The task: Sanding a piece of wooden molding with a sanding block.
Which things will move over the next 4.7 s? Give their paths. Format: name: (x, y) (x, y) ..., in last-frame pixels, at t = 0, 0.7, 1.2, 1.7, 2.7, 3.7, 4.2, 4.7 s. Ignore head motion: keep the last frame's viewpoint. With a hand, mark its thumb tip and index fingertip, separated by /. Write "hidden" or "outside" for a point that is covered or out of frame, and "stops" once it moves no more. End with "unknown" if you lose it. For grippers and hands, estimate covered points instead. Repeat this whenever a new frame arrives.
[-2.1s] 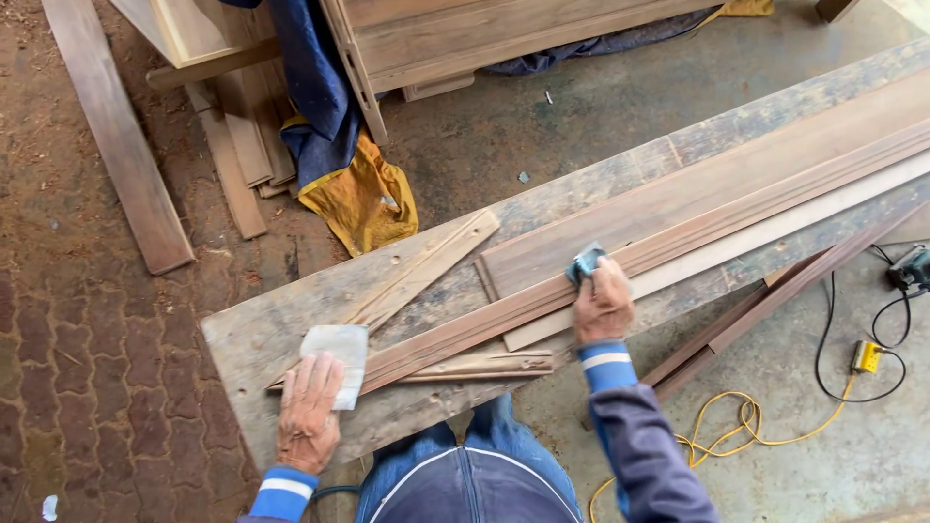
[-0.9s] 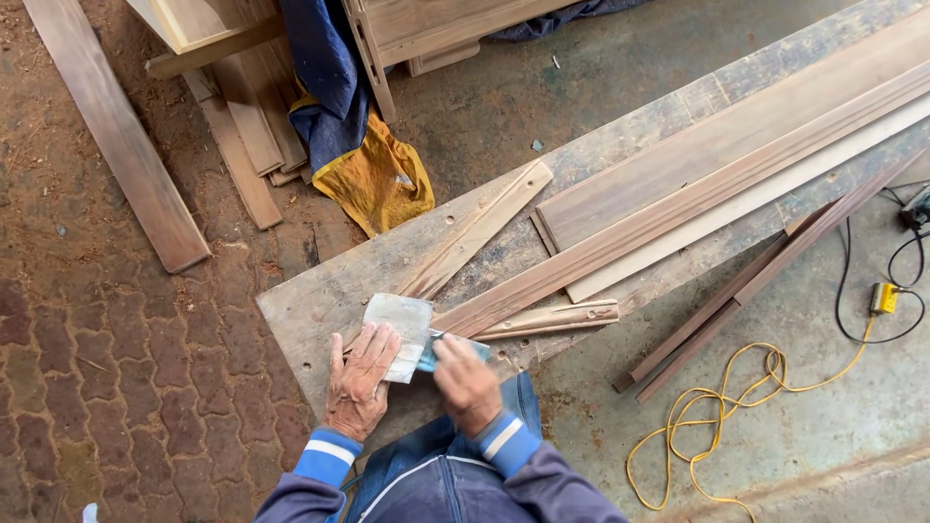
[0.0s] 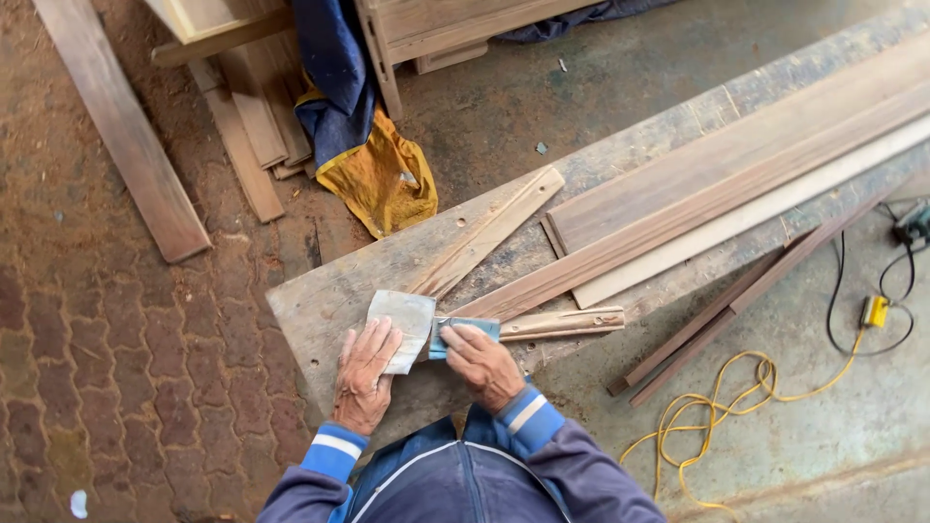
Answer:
blue sanding block: (462, 336) (491, 308) (491, 309) (483, 311) (435, 328) (441, 339) (449, 335) (547, 290)
flat metal scraper plate: (400, 328) (378, 325) (377, 321) stops
long grooved wooden molding: (668, 218) (647, 245) (597, 268) (587, 271) (574, 277) (571, 271) (582, 265) (587, 259)
left hand: (389, 364)/(398, 331) (397, 358)/(381, 335) (398, 351)/(381, 332) stops
right hand: (455, 366)/(447, 351) (511, 331)/(487, 321) (503, 334)/(488, 325) (501, 333)/(481, 323) (462, 347)/(437, 345) (464, 362)/(440, 358) (471, 352)/(450, 349) (562, 301)/(550, 297)

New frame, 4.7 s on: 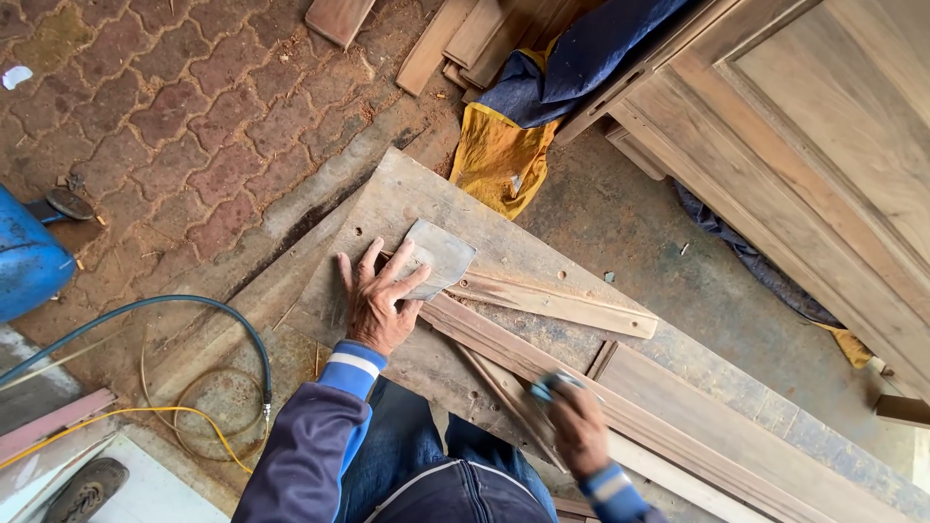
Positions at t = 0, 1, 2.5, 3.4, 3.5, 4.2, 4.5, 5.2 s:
blue sanding block: (554, 388) (454, 335) (663, 423) (664, 422) (662, 421) (468, 344) (527, 389) (609, 428)
flat metal scraper plate: (436, 259) (435, 272) (581, 399) (552, 398) (498, 361) (407, 287) (412, 288) (415, 284)
long grooved wooden molding: (625, 414) (618, 424) (620, 437) (610, 425) (602, 420) (606, 426) (623, 445) (683, 463)
left hand: (420, 295)/(430, 270) (414, 308)/(429, 285) (579, 422)/(585, 395) (533, 409)/(532, 389) (500, 388)/(502, 387) (430, 323)/(419, 289) stops
right hand: (553, 408)/(551, 396) (457, 373)/(446, 348) (661, 434)/(664, 431) (661, 434)/(666, 431) (660, 434)/(665, 431) (465, 377)/(456, 351) (520, 414)/(515, 392) (606, 443)/(604, 430)

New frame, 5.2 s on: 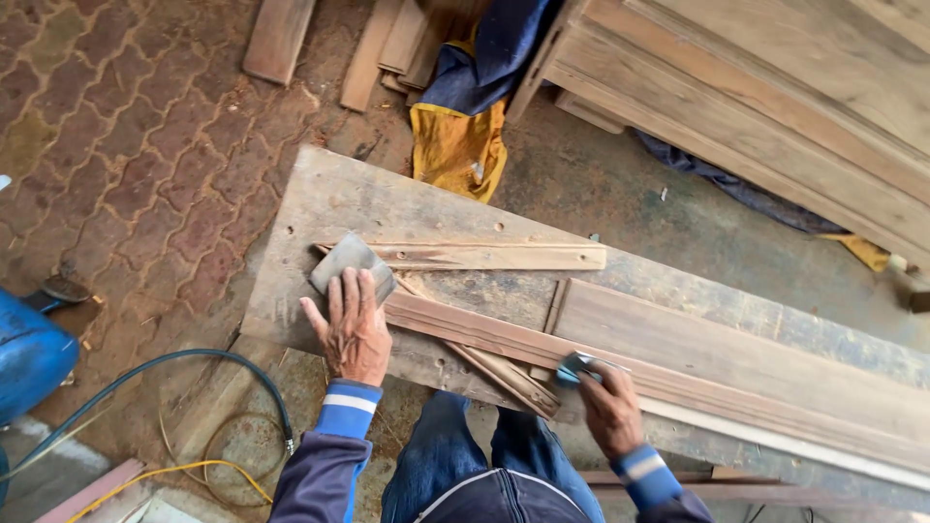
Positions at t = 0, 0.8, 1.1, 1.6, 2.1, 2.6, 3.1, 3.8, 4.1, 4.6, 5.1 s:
blue sanding block: (581, 369) (625, 369) (525, 329) (507, 336) (504, 327) (511, 326) (508, 321) (527, 342) (598, 369) (574, 359) (549, 336)
flat metal scraper plate: (353, 270) (390, 271) (391, 264) stops
long grooved wooden molding: (654, 382) (709, 401) (694, 392) (680, 383) (681, 382) (688, 386) (693, 387) (702, 396) (712, 395) (705, 389) (696, 386)
left hand: (381, 307)/(362, 273) (417, 300)/(405, 270) stops
right hand: (582, 385)/(575, 372) (622, 386)/(620, 372) (531, 359)/(512, 338) (508, 376)/(499, 352) (498, 356)/(494, 338) (507, 357)/(505, 339) (505, 345)/(498, 329) (530, 376)/(522, 351) (600, 387)/(597, 376) (597, 389)/(585, 364) (558, 359)/(548, 347)

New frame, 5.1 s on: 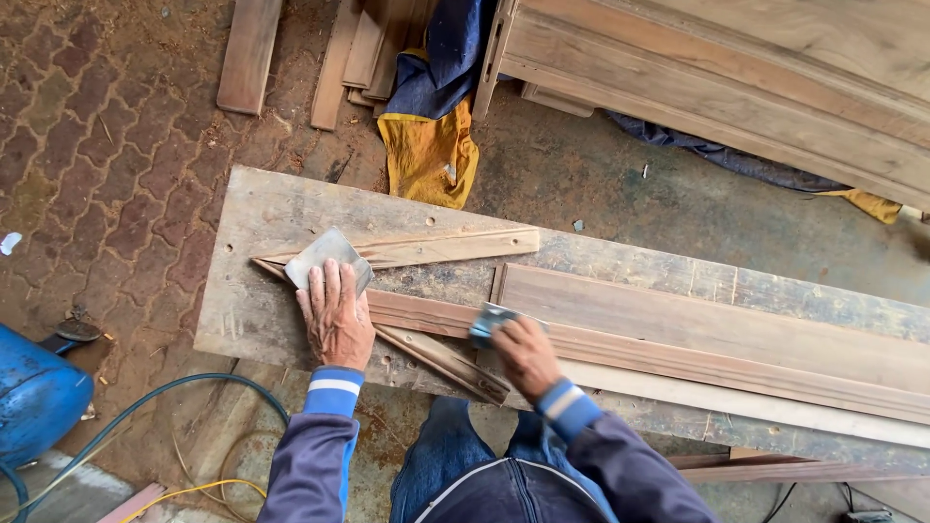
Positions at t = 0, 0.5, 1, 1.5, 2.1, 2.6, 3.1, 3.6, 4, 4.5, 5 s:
blue sanding block: (494, 323) (500, 331) (612, 350) (493, 314) (745, 371) (728, 368) (538, 342) (482, 331) (474, 330) (448, 322) (446, 311)
flat metal scraper plate: (328, 263) (330, 262) (332, 263) (333, 259) (563, 311) (354, 282) (354, 293) stops
long grooved wooden molding: (639, 357) (641, 354) (664, 367) (668, 359) (667, 361) (636, 354) (614, 359) (574, 349) (560, 346) (556, 345) (565, 345)
left hand: (361, 296)/(345, 266) (363, 294)/(347, 263) (364, 295)/(350, 266) (366, 296)/(352, 264) (583, 356)/(588, 320) (396, 299)/(370, 280) stops
right hand: (505, 344)/(493, 333) (511, 357)/(498, 342) (609, 367)/(607, 353) (491, 335)/(487, 321) (740, 377)/(741, 378) (722, 379)/(726, 371) (552, 369)/(533, 352) (490, 353)/(481, 341) (481, 348)/(474, 336) (453, 338)/(455, 333) (456, 342)/(451, 325)

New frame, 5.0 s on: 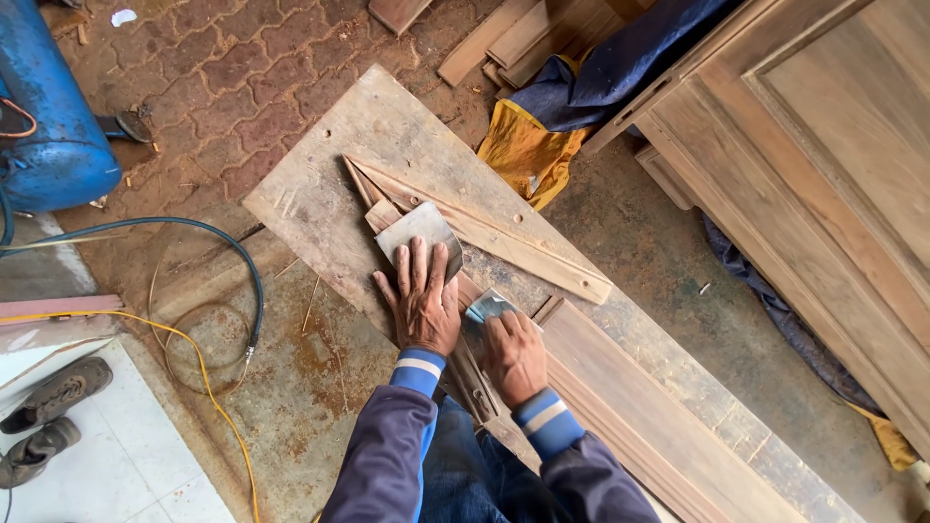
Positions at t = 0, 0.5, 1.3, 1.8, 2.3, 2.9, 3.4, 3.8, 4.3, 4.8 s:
blue sanding block: (493, 309) (527, 362) (530, 366) (510, 346) (523, 364) (488, 323) (647, 468) (493, 323) (603, 425) (561, 390)
long grooved wooden molding: (589, 408) (609, 423) (618, 430) (622, 434) (620, 432) (623, 431) (638, 442) (626, 437) (646, 440) (649, 450)
right hand: (485, 344)/(490, 325) (529, 388)/(527, 370) (538, 393)/(534, 381) (519, 372)/(516, 362) (534, 390)/(526, 378) (489, 350)/(488, 341) (645, 484)/(649, 477) (490, 347)/(490, 336) (600, 440)/(600, 434) (569, 423)/(567, 399)

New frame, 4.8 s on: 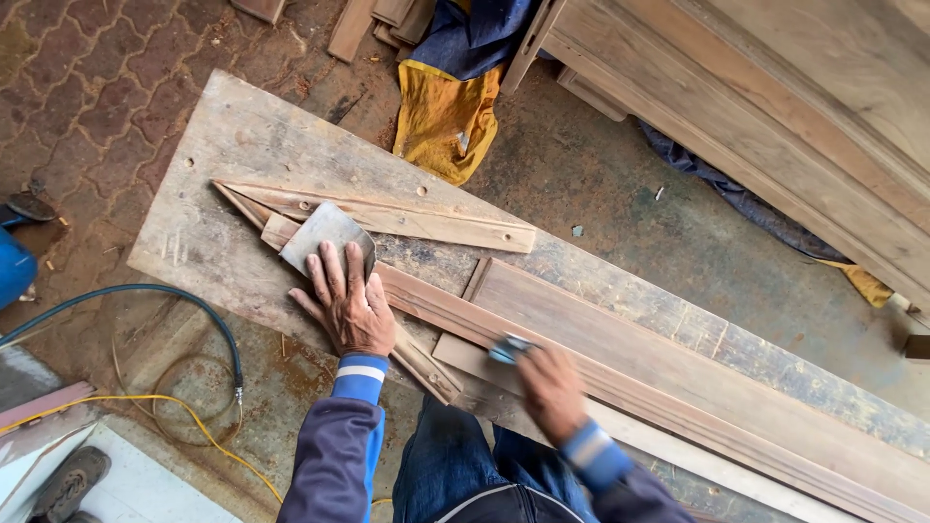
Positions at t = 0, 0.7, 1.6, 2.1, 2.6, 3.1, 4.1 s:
blue sanding block: (511, 350) (465, 322) (420, 297) (661, 414) (728, 444) (680, 401) (732, 420)
flat metal scraper plate: (328, 243) (326, 245) (327, 243) (355, 248) (510, 293) (516, 295) (522, 293)
long grooved wooden molding: (603, 384) (579, 377) (568, 370) (620, 389) (677, 412) (634, 394) (655, 405)
left hand: (373, 275)/(351, 244) (372, 278)/(350, 245) (373, 277)/(352, 244) (402, 284)/(384, 250) (541, 328)/(534, 296) stops
right hand: (527, 379)/(518, 357) (471, 345)/(467, 334) (425, 329)/(424, 315) (662, 431)/(666, 420) (739, 469)/(734, 445) (680, 425)/(676, 403) (722, 436)/(727, 429)

